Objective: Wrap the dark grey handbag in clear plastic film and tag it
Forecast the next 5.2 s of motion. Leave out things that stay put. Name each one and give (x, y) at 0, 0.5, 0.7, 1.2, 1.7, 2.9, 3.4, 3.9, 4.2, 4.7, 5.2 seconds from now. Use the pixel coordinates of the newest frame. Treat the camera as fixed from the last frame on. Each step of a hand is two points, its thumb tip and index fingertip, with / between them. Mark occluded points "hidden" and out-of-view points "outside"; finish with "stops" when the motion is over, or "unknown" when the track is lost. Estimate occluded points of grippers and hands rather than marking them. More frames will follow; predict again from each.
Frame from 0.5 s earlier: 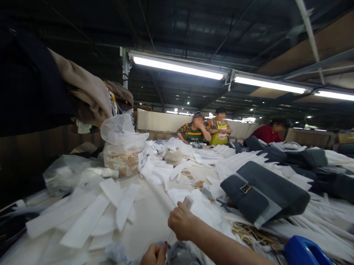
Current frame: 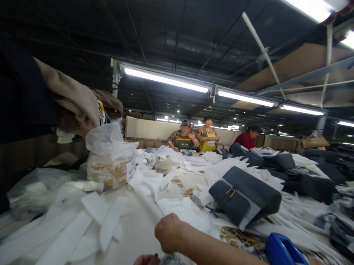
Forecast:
brown paper hang tag: hidden hidden hidden hidden hidden (156, 216) (163, 217) (169, 229) (173, 241) outside outside
white foam strip: (112, 222) (112, 222) (112, 222) (112, 222) (112, 222) (112, 222) (112, 222) (112, 222) (112, 222) (112, 222) (150, 221)
right hand: (164, 246)/(162, 244) (162, 252)/(161, 252) (163, 250)/(159, 247) (150, 244)/(155, 254) outside/(150, 248) (151, 231)/(151, 234) (158, 224)/(157, 228) outside outside unknown

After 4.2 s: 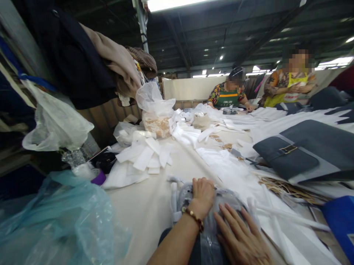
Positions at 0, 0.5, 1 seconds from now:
brown paper hang tag: (210, 171) (219, 185) (219, 185)
white foam strip: (164, 156) (164, 156) (190, 159)

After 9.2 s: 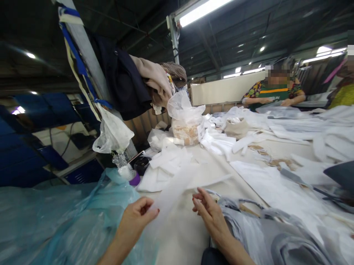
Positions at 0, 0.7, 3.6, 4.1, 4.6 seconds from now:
dark grey handbag with plastic-wrapped straps: (260, 249) (266, 259) hidden hidden outside
white foam strip: (169, 196) (182, 221) hidden hidden (205, 257)
left hand: (161, 207)/(158, 210) (161, 190)/(162, 190) unknown
right hand: (196, 198)/(194, 190) (191, 236)/(190, 237) unknown

